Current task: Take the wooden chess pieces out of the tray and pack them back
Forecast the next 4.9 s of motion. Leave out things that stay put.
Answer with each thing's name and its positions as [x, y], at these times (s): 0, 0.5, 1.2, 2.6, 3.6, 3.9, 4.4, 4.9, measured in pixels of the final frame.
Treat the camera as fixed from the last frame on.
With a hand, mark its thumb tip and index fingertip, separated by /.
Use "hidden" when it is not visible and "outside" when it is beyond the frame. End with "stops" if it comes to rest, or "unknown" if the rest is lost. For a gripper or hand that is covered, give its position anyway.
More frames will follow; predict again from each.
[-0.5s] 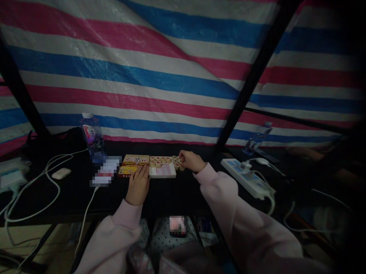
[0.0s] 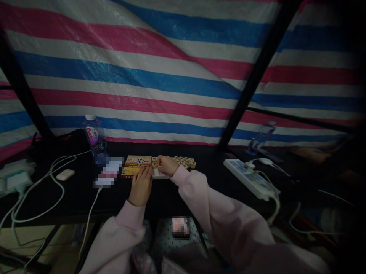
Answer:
round wooden chess piece: [159, 164] [190, 164] [192, 166] hidden hidden hidden hidden hidden
round wooden chess piece: hidden hidden hidden [154, 164] [182, 165] [198, 166] [196, 168] [196, 167]
right hand: [160, 169]/[159, 164] [187, 169]/[186, 161] [191, 170]/[192, 165] [154, 167]/[155, 162] [182, 172]/[179, 163] [197, 173]/[195, 164] stops

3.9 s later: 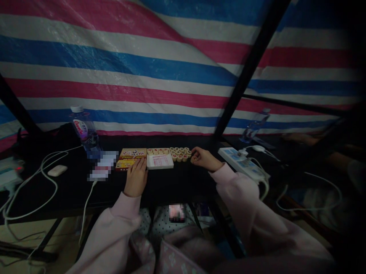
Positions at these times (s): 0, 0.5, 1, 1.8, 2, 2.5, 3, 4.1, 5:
round wooden chess piece: hidden hidden hidden [165, 151] [165, 151] [166, 151] [166, 150] [181, 162] [176, 162]
right hand: [192, 162]/[190, 154] [191, 161]/[190, 152] [190, 162]/[189, 152] [167, 156]/[163, 150] [167, 155]/[163, 151] [168, 154]/[163, 150] [168, 154]/[165, 149] [180, 166]/[182, 162] [176, 165]/[181, 165]

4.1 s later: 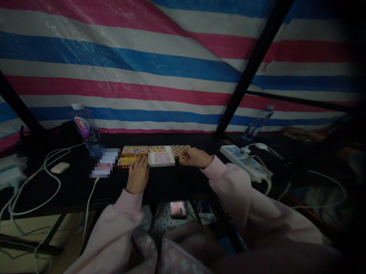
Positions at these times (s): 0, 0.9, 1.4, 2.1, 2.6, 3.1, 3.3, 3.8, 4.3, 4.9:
round wooden chess piece: hidden hidden hidden [160, 149] [171, 146] [187, 159] [188, 163] [184, 160] stops
right hand: [182, 163]/[183, 159] [177, 162]/[182, 162] [169, 153]/[167, 146] [162, 152]/[159, 148] [172, 150]/[169, 145] [188, 165]/[185, 161] [190, 167]/[189, 162] [186, 163]/[185, 157] [185, 160]/[183, 154] [155, 152]/[156, 148]

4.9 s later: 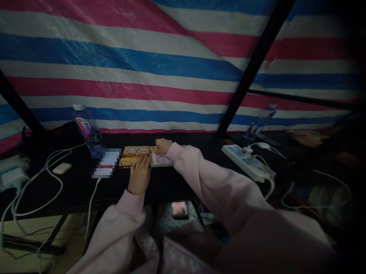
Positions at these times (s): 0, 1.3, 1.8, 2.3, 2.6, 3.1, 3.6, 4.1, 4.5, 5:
round wooden chess piece: [157, 148] [195, 164] [192, 162] stops
round wooden chess piece: [152, 149] [152, 149] [152, 149] [152, 149] [152, 149] [152, 149] [152, 149] [158, 145] [191, 152] [201, 160]
right hand: [157, 152]/[157, 148] [193, 165]/[195, 164] [191, 163]/[195, 162] [192, 163]/[193, 160] [190, 151]/[187, 146] [157, 152]/[155, 145] [147, 154]/[150, 150] [159, 149]/[155, 144] [191, 161]/[187, 153] [200, 164]/[198, 157]

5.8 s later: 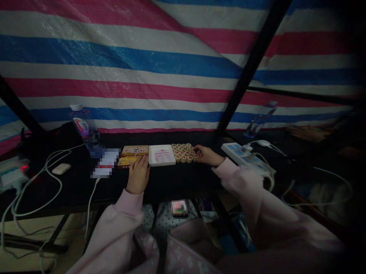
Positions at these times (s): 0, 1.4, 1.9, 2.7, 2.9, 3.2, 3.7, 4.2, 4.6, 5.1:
folded white paper chessboard with red lines: [162, 158] [162, 158] [162, 158] [162, 158] [162, 158] [163, 156] [162, 156] [158, 154] [168, 178] [166, 179]
left hand: [148, 167]/[150, 156] [155, 164]/[156, 156] [162, 162]/[162, 164] [167, 167]/[164, 165] [166, 167]/[164, 164] [162, 163]/[163, 162] [164, 164]/[165, 165] [152, 160]/[153, 150] [162, 185]/[169, 184] [156, 169]/[156, 168]
right hand: [194, 160]/[192, 151] [193, 149]/[185, 144] [198, 159]/[196, 143] [191, 164]/[196, 145] [192, 165]/[198, 145] [193, 169]/[196, 156] [191, 171]/[189, 163] [189, 166]/[187, 159] [188, 170]/[183, 163] [179, 168]/[181, 169]

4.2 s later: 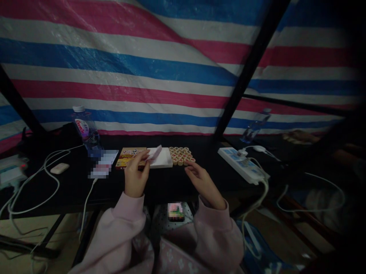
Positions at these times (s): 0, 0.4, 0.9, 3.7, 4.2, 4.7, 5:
folded white paper chessboard with red lines: [154, 155] [164, 179] stops
left hand: [149, 161]/[151, 152] [159, 186]/[165, 185] [153, 171]/[153, 170] unknown
right hand: [185, 168]/[183, 162] [184, 172]/[179, 165] [176, 170]/[178, 171] [179, 169]/[183, 169] stops

